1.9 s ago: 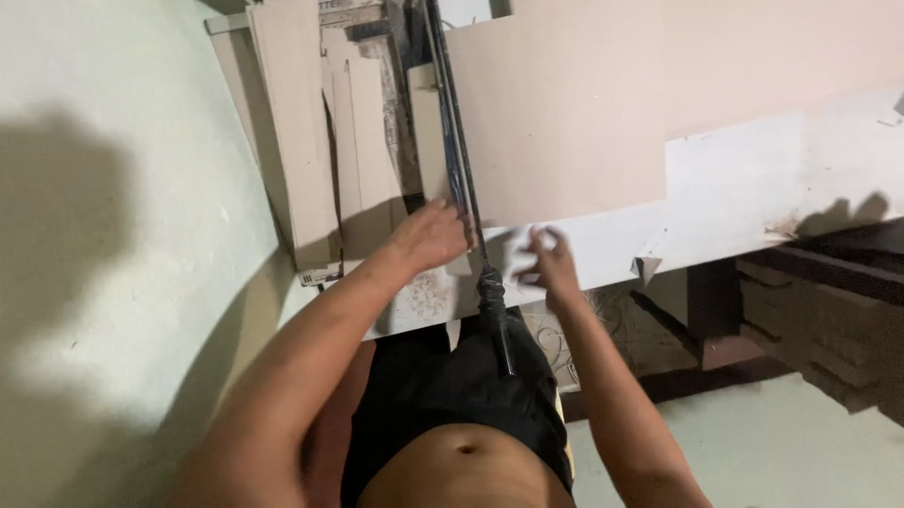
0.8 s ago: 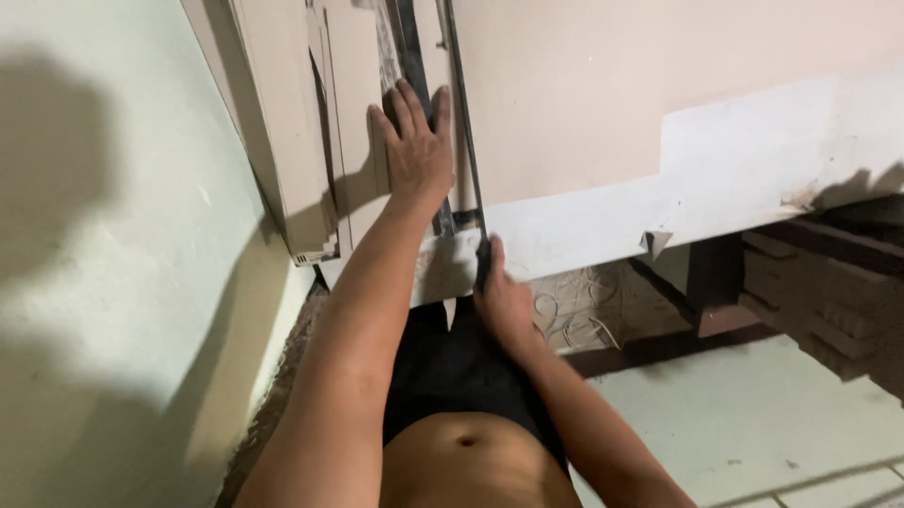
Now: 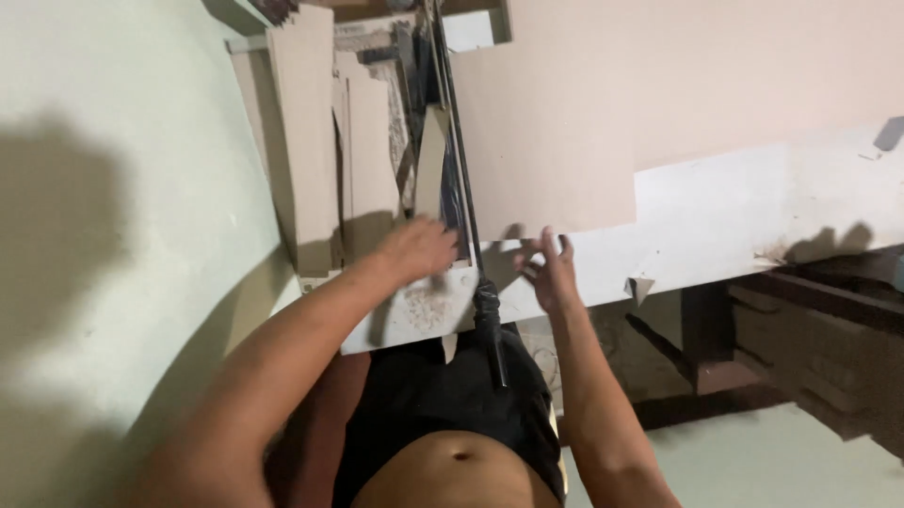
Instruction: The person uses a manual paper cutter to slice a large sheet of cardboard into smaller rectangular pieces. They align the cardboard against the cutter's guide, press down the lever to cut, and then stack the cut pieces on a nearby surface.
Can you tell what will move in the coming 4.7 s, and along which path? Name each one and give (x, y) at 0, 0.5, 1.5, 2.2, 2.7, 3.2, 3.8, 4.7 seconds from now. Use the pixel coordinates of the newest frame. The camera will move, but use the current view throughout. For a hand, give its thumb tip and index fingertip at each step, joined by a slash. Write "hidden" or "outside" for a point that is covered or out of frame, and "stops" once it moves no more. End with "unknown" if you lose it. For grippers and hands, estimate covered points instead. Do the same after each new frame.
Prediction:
beige cardboard sheet: (544, 135) (530, 139) (539, 130) (513, 148) (516, 143) (516, 143) (503, 141) (500, 136)
left hand: (439, 254)/(432, 253) (450, 213)/(443, 154) (440, 190)/(452, 190) (449, 220)/(434, 147) (438, 211)/(434, 144) (455, 185)/(468, 177) (453, 219)/(453, 158) (447, 204)/(444, 139)
right hand: (542, 231)/(558, 236) (520, 233)/(521, 237) (531, 262)/(532, 258) (523, 232)/(520, 244) (470, 319)/(497, 274) (522, 275)/(511, 274) (511, 233)/(512, 242) (475, 328)/(502, 275)

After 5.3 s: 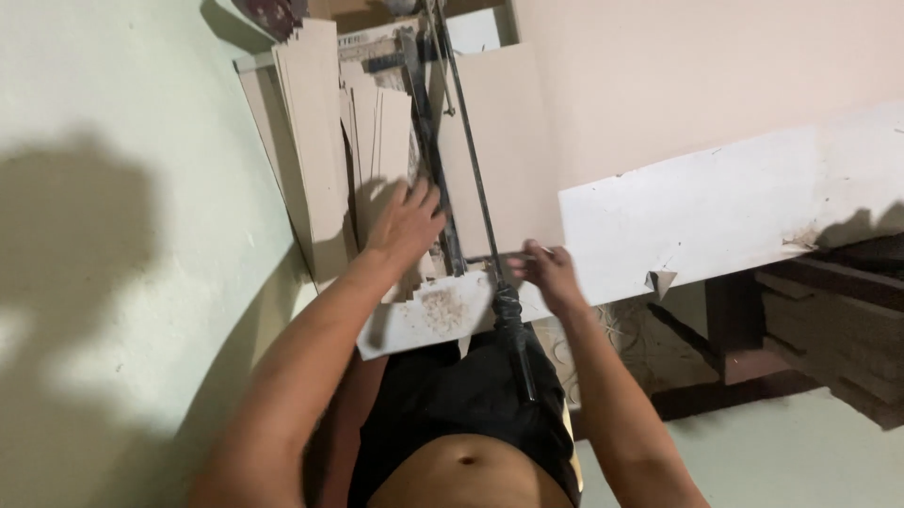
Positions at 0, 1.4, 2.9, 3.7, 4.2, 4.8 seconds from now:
beige cardboard sheet: (500, 152) (506, 145) (486, 146) (493, 149) (478, 161) (481, 149)
left hand: (429, 241)/(441, 216) (444, 261)/(443, 265) (457, 222)/(444, 150) (422, 269)/(434, 269) (435, 218)/(447, 192) (458, 217)/(445, 160)
right hand: (535, 241)/(538, 248) (540, 231)/(569, 197) (472, 338)/(510, 274) (501, 239)/(535, 222) (504, 242)/(514, 225) (513, 247)/(521, 220)

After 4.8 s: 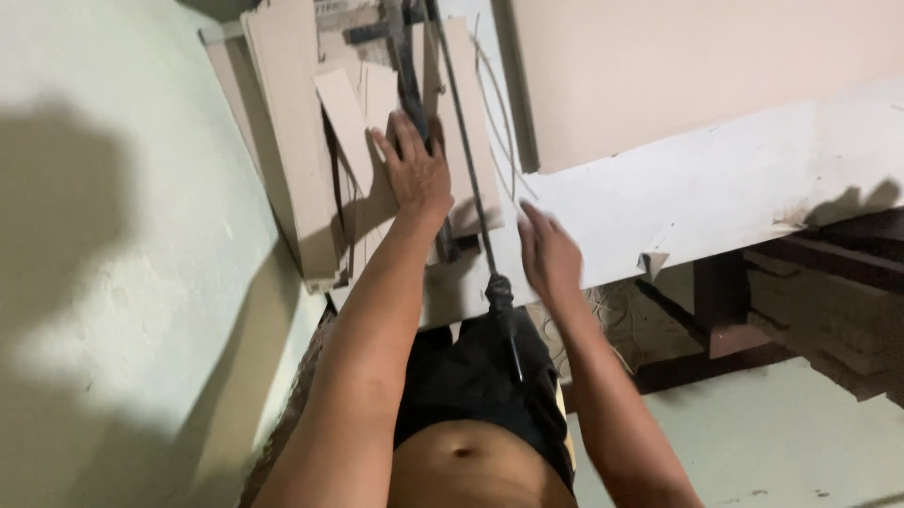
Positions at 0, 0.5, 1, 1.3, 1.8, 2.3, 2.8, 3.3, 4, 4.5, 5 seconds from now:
beige cardboard sheet: (466, 127) (466, 127) (476, 123) (470, 126) (475, 141) (455, 137) (456, 152) (456, 136) (387, 170) (385, 179) (385, 179)
thin cardboard trimmings: (501, 120) (501, 120) (501, 120) (501, 120) (501, 120) (501, 120) (501, 120) (501, 120) (501, 120) (497, 86) (479, 103)
left hand: (449, 198)/(435, 136) (456, 198)/(448, 126) (413, 265)/(419, 265) (408, 249)/(419, 236) (430, 243)/(434, 226) (453, 197)/(434, 132) (453, 200)/(437, 124) (433, 132)/(445, 119) (417, 253)/(424, 229) (442, 359)/(430, 341) (452, 456)/(445, 463)
right hand: (508, 230)/(515, 200) (482, 308)/(501, 264) (484, 208)/(506, 192) (487, 206)/(506, 189) (490, 216)/(495, 188) (479, 208)/(469, 198) (474, 304)/(498, 258) (486, 320)/(508, 264) (504, 303)/(504, 272) (485, 178)/(512, 138) (520, 185)/(510, 160)

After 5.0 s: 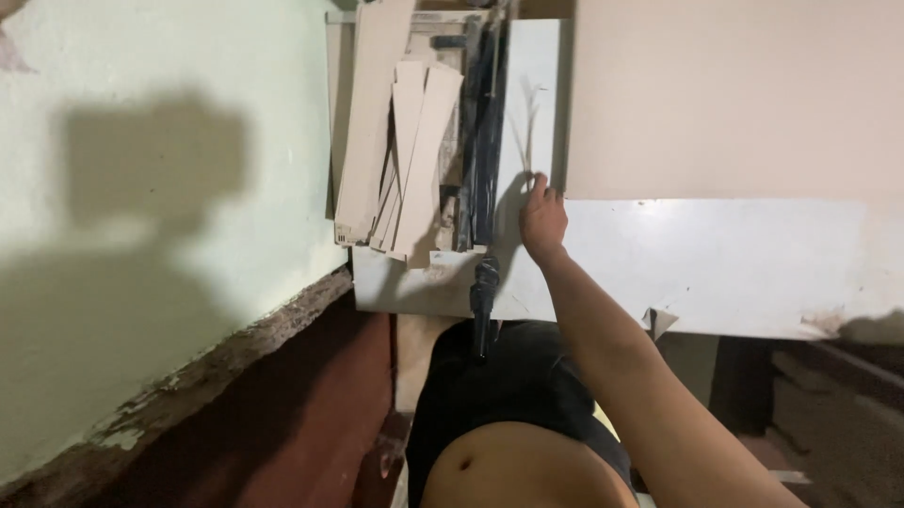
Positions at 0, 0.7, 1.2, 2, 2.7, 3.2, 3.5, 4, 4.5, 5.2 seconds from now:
stack of cardboard strips: (398, 144) (398, 144) (398, 144) (398, 144) (421, 147) (426, 143) (430, 142) (436, 142) (433, 144) (434, 137)
thin cardboard trimmings: (530, 134) (599, 366) (668, 405) hidden hidden hidden hidden hidden hidden hidden
left hand: (404, 441)/(397, 450) (376, 386)/(376, 373) (402, 386)/(397, 376) (428, 264)/(402, 234) (429, 181)/(390, 141) (422, 156)/(392, 133) (444, 159)/(401, 135) (437, 151)/(405, 134) (441, 151)/(402, 136) (439, 142)/(410, 130)
right hand: (541, 207)/(538, 183) (614, 444)/(619, 431) (676, 433)/(697, 414) (469, 238)/(462, 212) (431, 198)/(430, 203) (436, 175)/(436, 169) (431, 165)/(435, 156) (435, 168)/(439, 163) (429, 158)/(435, 155) (416, 140)/(426, 140)

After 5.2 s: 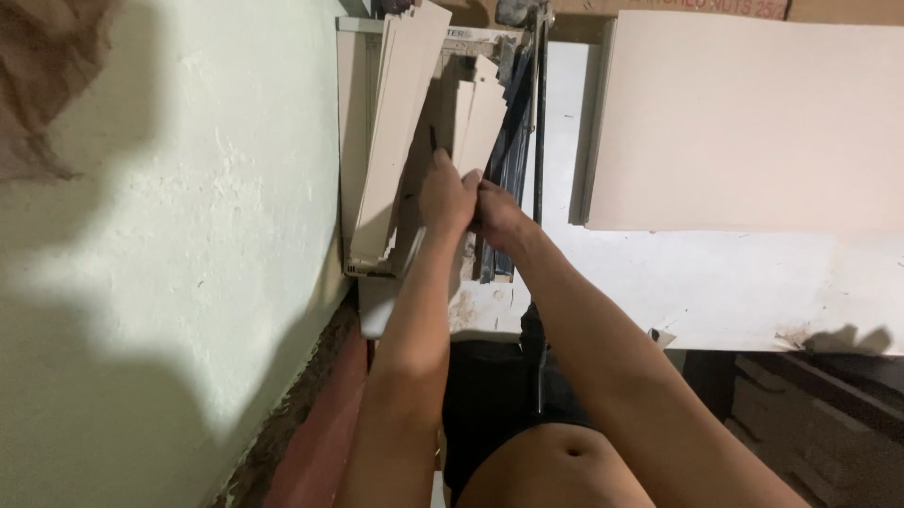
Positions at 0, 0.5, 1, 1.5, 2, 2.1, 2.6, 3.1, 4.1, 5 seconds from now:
stack of cardboard strips: (463, 158) (396, 120) (402, 131) (424, 144) (425, 134) (427, 135) (433, 135) (423, 146) (395, 174) (401, 181)
left hand: (478, 170)/(442, 152) (393, 111)/(351, 93) (424, 160)/(391, 127) (364, 154)/(346, 128) (374, 162)/(363, 135) (371, 162)/(352, 129) (384, 153)/(350, 134) (390, 133)/(376, 143) (381, 172)/(358, 187) (369, 198)/(367, 180)
right hand: (460, 171)/(461, 165) (400, 152)/(403, 134) (385, 122)/(400, 137) (399, 135)/(439, 145) (410, 138)/(446, 142) (410, 137)/(446, 142) (414, 133)/(453, 143) (417, 122)/(433, 146) (409, 143)/(404, 170) (440, 167)/(436, 166)

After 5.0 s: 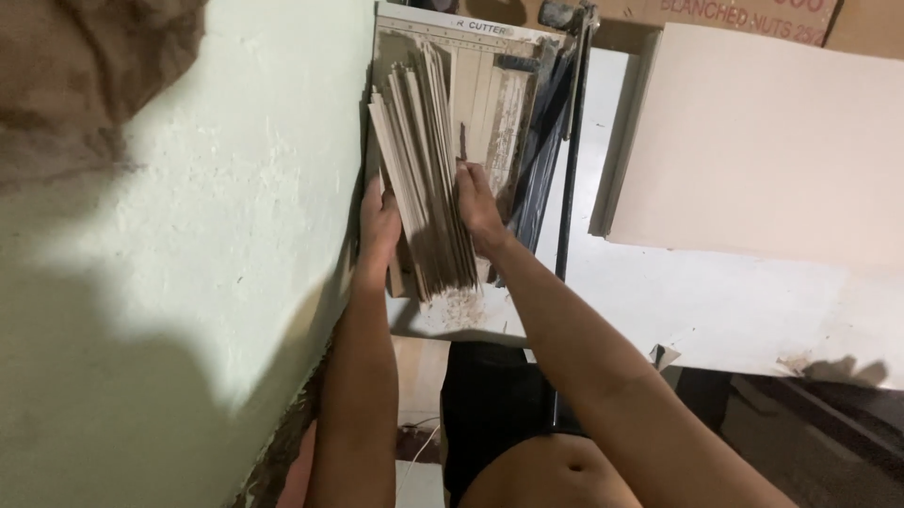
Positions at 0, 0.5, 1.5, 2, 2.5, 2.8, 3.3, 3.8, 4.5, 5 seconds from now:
stack of cardboard strips: (424, 176) (435, 169) (440, 159) (427, 154) (460, 94) (417, 171) (422, 196) (438, 161) (422, 168) (435, 154)
left hand: (391, 191)/(389, 172) (404, 156)/(387, 159) (476, 188)/(419, 168) (433, 178)/(393, 174) (477, 201)/(382, 125) (481, 217)/(362, 122) (481, 197)/(420, 119) (432, 157)/(415, 121) (463, 198)/(399, 160) (460, 205)/(407, 169)
right hand: (466, 165)/(460, 163) (462, 173)/(457, 179) (413, 190)/(400, 140) (410, 189)/(390, 139) (459, 201)/(442, 128) (441, 254)/(419, 98) (391, 324)/(360, 156) (408, 210)/(365, 104) (443, 194)/(427, 125) (416, 201)/(388, 138)

